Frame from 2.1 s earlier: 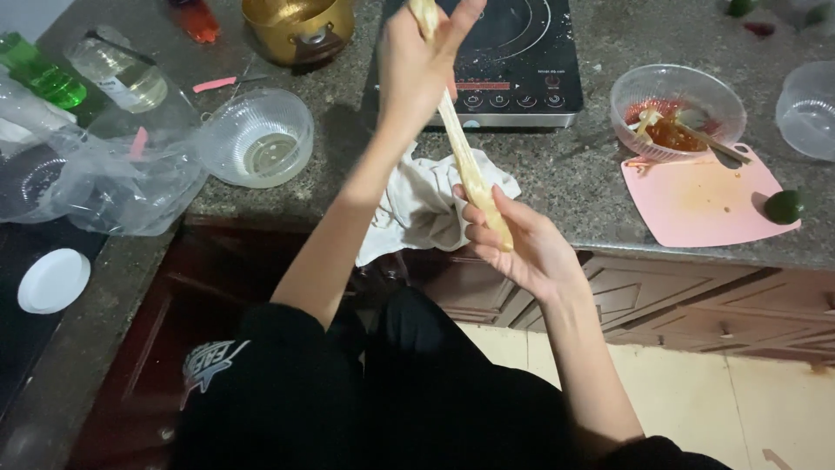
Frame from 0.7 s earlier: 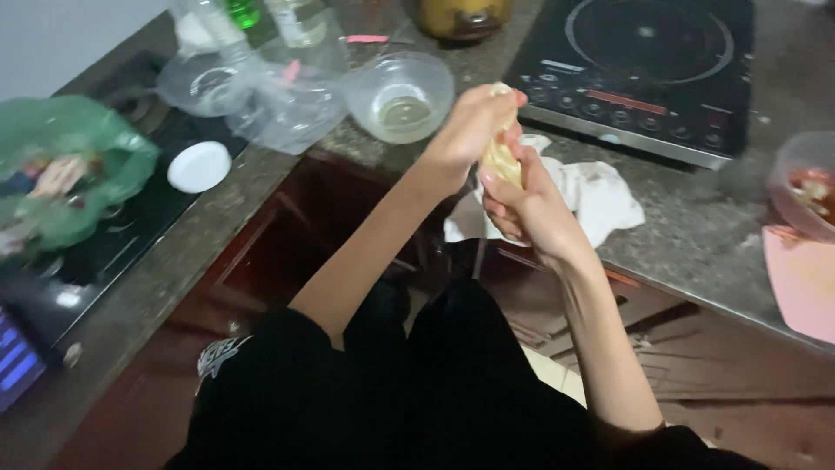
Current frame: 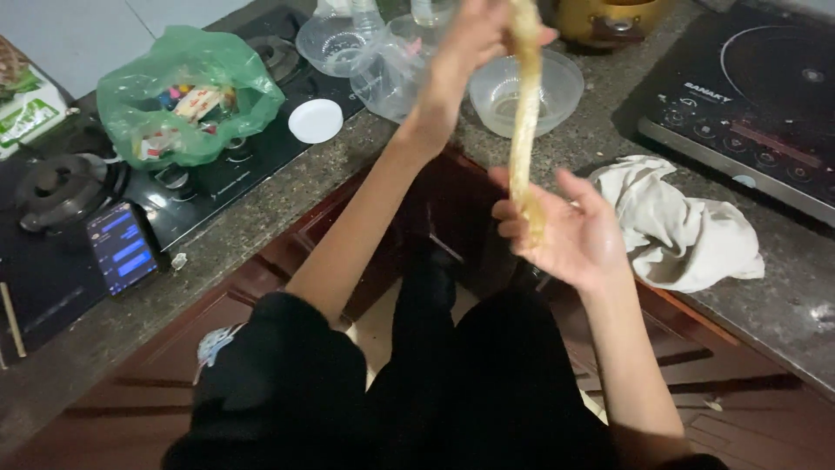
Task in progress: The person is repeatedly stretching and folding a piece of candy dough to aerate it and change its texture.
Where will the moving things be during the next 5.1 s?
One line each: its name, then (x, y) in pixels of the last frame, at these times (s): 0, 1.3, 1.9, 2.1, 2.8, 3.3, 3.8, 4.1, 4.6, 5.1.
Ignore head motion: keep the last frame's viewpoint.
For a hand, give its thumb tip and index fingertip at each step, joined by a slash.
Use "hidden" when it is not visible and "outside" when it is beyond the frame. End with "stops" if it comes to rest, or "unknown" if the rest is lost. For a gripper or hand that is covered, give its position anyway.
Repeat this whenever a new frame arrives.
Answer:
pale yellow candy dough: (526, 117) (824, 215) outside outside (821, 229) (819, 174) outside outside outside outside
left hand: (471, 32)/(540, 23) outside (827, 277)/outside (779, 286)/outside outside outside (769, 294)/outside (778, 277)/outside outside outside
right hand: (558, 174)/(493, 177) outside/(777, 223) outside/(806, 211) outside (783, 235)/outside outside/(777, 246) outside outside outside outside

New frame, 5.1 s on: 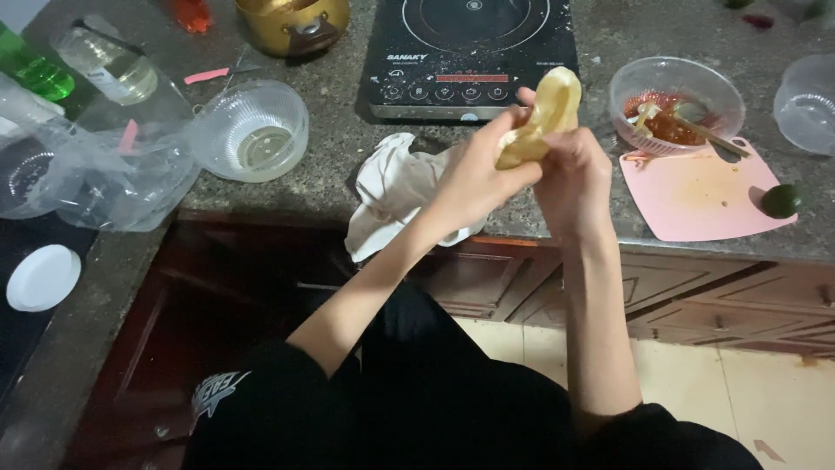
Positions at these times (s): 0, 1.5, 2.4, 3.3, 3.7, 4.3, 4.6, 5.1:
pale yellow candy dough: (545, 120) (485, 139) (503, 171) (465, 141) (429, 150) (471, 166) (480, 125) (495, 99)
left hand: (544, 170)/(541, 121) (466, 177)/(515, 173) (509, 175)/(514, 181) (413, 132)/(500, 155) (424, 136)/(453, 148) (468, 140)/(480, 169) (468, 113)/(478, 88) (477, 156)/(485, 192)

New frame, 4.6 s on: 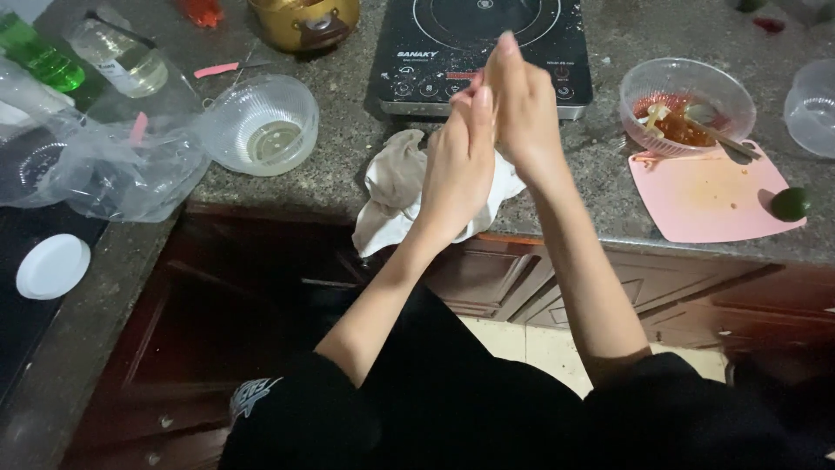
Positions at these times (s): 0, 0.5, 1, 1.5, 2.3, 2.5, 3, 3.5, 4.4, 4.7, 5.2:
pale yellow candy dough: (494, 120) (509, 94) (481, 152) (493, 176) (509, 138) (505, 149) (458, 184) (466, 146) (545, 144) (501, 176) (456, 166)
left hand: (483, 107)/(492, 84) (491, 151)/(497, 187) (441, 97)/(509, 120) (464, 111)/(504, 188) (520, 167)/(503, 148) (491, 137)/(491, 149) (423, 59)/(441, 122) (403, 16)/(431, 50) (530, 232)/(512, 102) (467, 98)/(525, 120) (393, 13)/(443, 92)
right hand: (506, 42)/(468, 95) outside (470, 208)/(436, 156) (502, 155)/(475, 137) (519, 166)/(482, 165) (515, 179)/(481, 184) (466, 185)/(451, 223) (500, 199)/(505, 229) (565, 140)/(526, 143) (539, 164)/(492, 179) (455, 213)/(473, 249)

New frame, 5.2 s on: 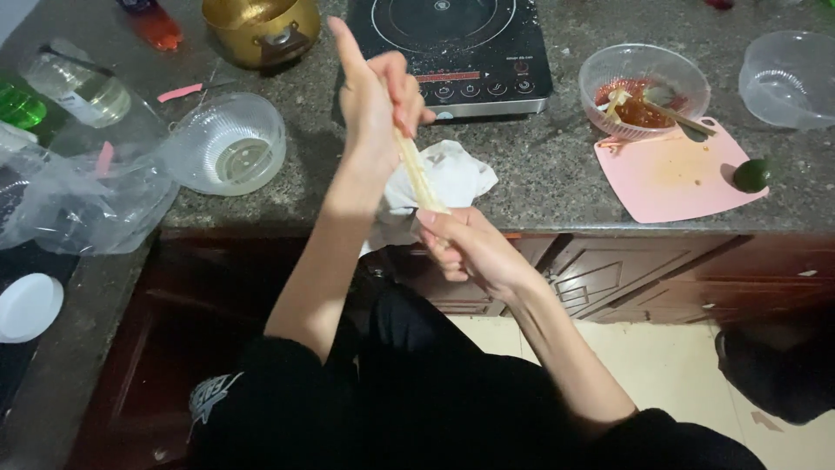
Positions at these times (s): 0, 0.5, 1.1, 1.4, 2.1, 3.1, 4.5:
pale yellow candy dough: (415, 170) (494, 128) (492, 153) (481, 164) (455, 124) (440, 161) (487, 153)
left hand: (332, 24)/(393, 97) (496, 165)/(506, 133) (436, 104)/(460, 91) (511, 108)/(507, 158) (438, 65)/(453, 66) (409, 19)/(436, 73) (464, 162)/(484, 95)
right hand: (420, 215)/(441, 250) (534, 117)/(471, 119) (477, 152)/(467, 160) (440, 172)/(458, 178) (492, 139)/(473, 129) (475, 149)/(456, 216) (482, 168)/(465, 148)

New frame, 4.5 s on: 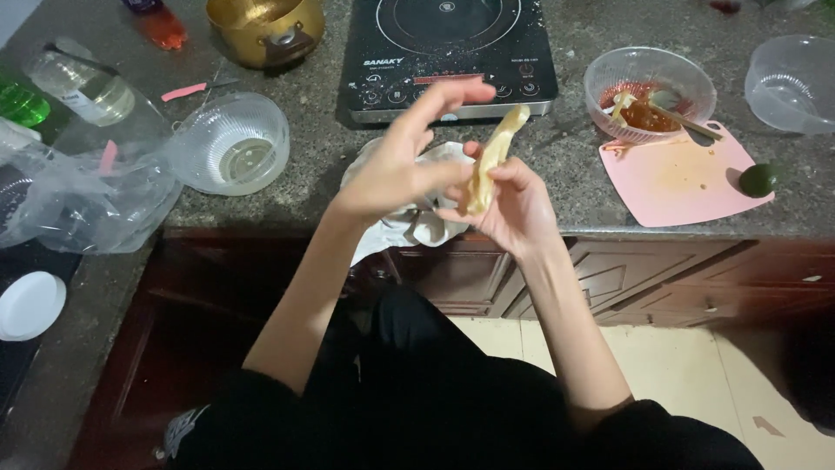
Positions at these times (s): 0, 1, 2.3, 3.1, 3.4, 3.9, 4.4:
pale yellow candy dough: (493, 157) (444, 149) (508, 137) (445, 162) (468, 157) (509, 147) (500, 161)
left hand: (471, 166)/(492, 98) (408, 46)/(438, 107) (491, 132)/(485, 93) (422, 80)/(451, 145) (479, 99)/(478, 158) (488, 163)/(519, 133) (461, 147)/(491, 108)
right hand: (488, 172)/(471, 151) (456, 155)/(459, 193) (471, 155)/(539, 98) (525, 121)/(486, 106) (525, 109)/(469, 102) (564, 85)/(506, 59) (556, 98)/(493, 113)

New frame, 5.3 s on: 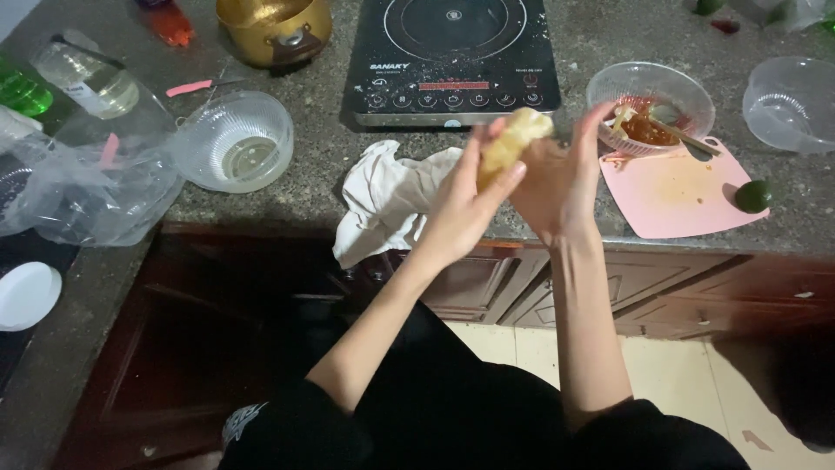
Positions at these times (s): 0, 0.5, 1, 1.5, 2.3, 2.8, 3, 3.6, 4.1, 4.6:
pale yellow candy dough: (511, 144) (486, 147) (516, 157) (505, 141) (519, 144) (542, 131) (543, 136) (512, 121) (506, 133) (511, 60)
left hand: (533, 166)/(493, 127) (503, 187)/(492, 180) (528, 195)/(529, 174) (503, 183)/(500, 148) (505, 192)/(500, 170) (495, 243)/(480, 200) (462, 272)/(458, 255) (502, 106)/(544, 31) (496, 60)/(513, 67) (520, 72)/(528, 23)
right hand: (598, 113)/(489, 117) (508, 144)/(476, 114) (585, 113)/(500, 136) (489, 127)/(481, 117) (576, 52)/(556, 70) outside/(611, 10) unknown

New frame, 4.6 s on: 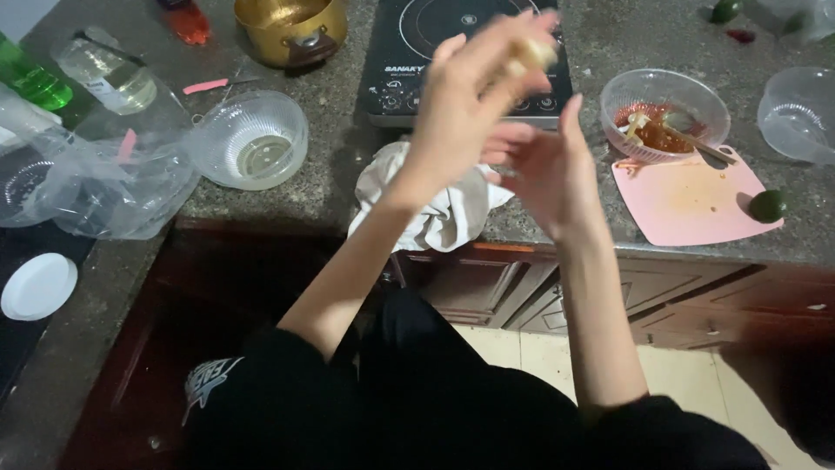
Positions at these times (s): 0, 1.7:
pale yellow candy dough: (528, 59) (495, 158)
left hand: (536, 71)/(547, 23) (377, 112)/(414, 108)
right hand: (574, 99)/(481, 138) (482, 87)/(509, 80)

